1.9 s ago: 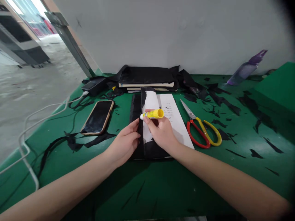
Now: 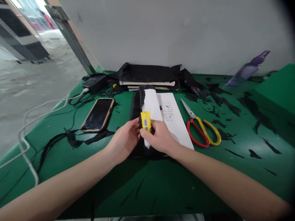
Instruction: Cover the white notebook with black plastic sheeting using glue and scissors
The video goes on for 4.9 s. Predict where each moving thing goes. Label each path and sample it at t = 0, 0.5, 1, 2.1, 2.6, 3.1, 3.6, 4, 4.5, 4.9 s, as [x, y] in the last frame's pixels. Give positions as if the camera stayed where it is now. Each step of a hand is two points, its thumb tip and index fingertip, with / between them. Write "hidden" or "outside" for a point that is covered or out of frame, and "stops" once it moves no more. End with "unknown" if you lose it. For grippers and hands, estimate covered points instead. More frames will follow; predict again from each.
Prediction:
yellow glue stick: [146, 125] [157, 113] [155, 113] [147, 119] [152, 119] [170, 109] [197, 91] [210, 100] [212, 101] [212, 101]
right hand: [142, 131]/[145, 134] [150, 113]/[149, 109] [148, 114]/[145, 111] [142, 124]/[142, 124] [146, 121]/[148, 126] [168, 106]/[160, 111] [187, 93]/[186, 78] [204, 106]/[202, 99] [215, 100]/[215, 97] [171, 141]/[169, 143]

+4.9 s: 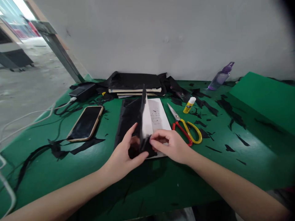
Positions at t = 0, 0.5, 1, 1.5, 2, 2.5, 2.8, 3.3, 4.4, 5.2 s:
left hand: [145, 151]/[138, 124] [153, 157]/[155, 143] [169, 148]/[172, 144] [172, 151]/[177, 148] [173, 153]/[178, 148] [175, 154]/[180, 148] [175, 154]/[180, 148] [174, 157]/[180, 148] [174, 153]/[176, 147] [169, 139]/[171, 133]
right hand: [153, 142]/[152, 144] [169, 117]/[169, 134] [171, 125]/[176, 134] [171, 118]/[175, 123] [168, 122]/[171, 127] [169, 123]/[171, 126] [170, 129]/[178, 136] [163, 123]/[161, 114] [179, 119]/[172, 120] [180, 137]/[177, 134]

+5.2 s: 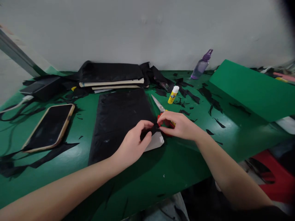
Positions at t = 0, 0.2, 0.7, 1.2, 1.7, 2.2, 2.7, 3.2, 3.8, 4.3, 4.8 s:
white notebook with black plastic cover: [125, 122] [125, 122] [125, 122] [125, 122] [124, 124] [122, 122] [124, 123] [124, 126] [129, 126] stops
left hand: [150, 132]/[154, 126] [151, 133]/[153, 127] [154, 139]/[156, 133] [147, 124]/[153, 125] [145, 119]/[153, 124] [146, 121]/[152, 125] [148, 125]/[155, 127] [148, 124]/[150, 120] [152, 95]/[149, 99] [156, 97]/[150, 102] [155, 97]/[149, 102]
right hand: [162, 129]/[159, 126] [163, 128]/[160, 128] [163, 137]/[159, 134] [163, 147]/[164, 146] [165, 145]/[171, 140] [158, 150]/[167, 153] [163, 143]/[168, 151] [164, 140]/[171, 153] [150, 110]/[152, 111] [151, 120]/[159, 127] [161, 141]/[172, 138]

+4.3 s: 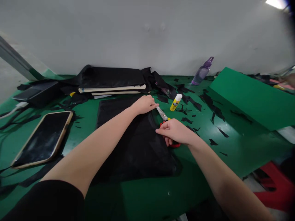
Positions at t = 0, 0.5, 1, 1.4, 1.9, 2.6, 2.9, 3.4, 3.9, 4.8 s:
left hand: [159, 105]/[153, 110] [158, 105]/[152, 110] [159, 107]/[157, 109] [167, 143]/[169, 144] [163, 147]/[167, 147] [165, 146]/[165, 147] [163, 139]/[162, 142] [162, 135]/[162, 139] [164, 139]/[165, 140] [131, 169]/[130, 156]
right hand: [155, 131]/[163, 139] [166, 156]/[178, 153] [167, 158]/[179, 157] [169, 158]/[179, 156] [168, 162]/[176, 162] [169, 162]/[172, 160] [170, 156]/[169, 154] [165, 143]/[166, 147] [166, 141]/[166, 139] [167, 138]/[162, 136]

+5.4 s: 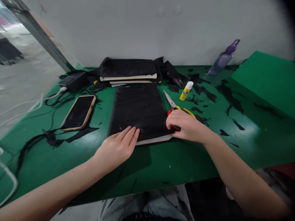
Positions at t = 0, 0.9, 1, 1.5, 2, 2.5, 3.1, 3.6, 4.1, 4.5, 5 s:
left hand: [130, 138]/[139, 132] [118, 145]/[126, 141] [117, 145]/[126, 142] [119, 144]/[126, 142] [116, 150]/[126, 145] [113, 146]/[123, 142] [111, 146]/[122, 141] [109, 150]/[123, 143] [112, 149]/[122, 144] [111, 149]/[123, 147] [111, 151]/[126, 147]
right hand: [173, 129]/[173, 131] [174, 132]/[174, 134] [172, 131]/[172, 134] [172, 133]/[165, 130] [174, 136]/[165, 130] [173, 134]/[164, 129] [174, 134]/[162, 132] stops

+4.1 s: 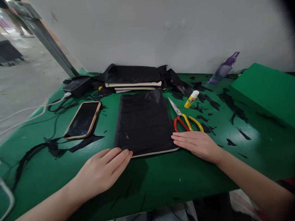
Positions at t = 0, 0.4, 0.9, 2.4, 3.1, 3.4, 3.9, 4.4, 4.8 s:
white notebook with black plastic cover: [145, 122] [145, 122] [144, 122] [143, 124] [143, 126] [142, 130] [140, 135] [140, 129] [139, 128]
left hand: [122, 162]/[132, 156] [121, 161]/[132, 159] [121, 164]/[135, 159] [122, 149]/[118, 127] [120, 137]/[118, 126] [116, 143]/[112, 135] [126, 164]/[130, 150] [172, 173]/[178, 162] [172, 172]/[178, 162]
right hand: [184, 145]/[174, 142] [184, 145]/[174, 142] [184, 144]/[173, 142] [177, 152]/[172, 145] [177, 154]/[173, 147] [177, 160]/[173, 153] [179, 166]/[173, 159] [181, 143]/[178, 149] [163, 103]/[166, 107]

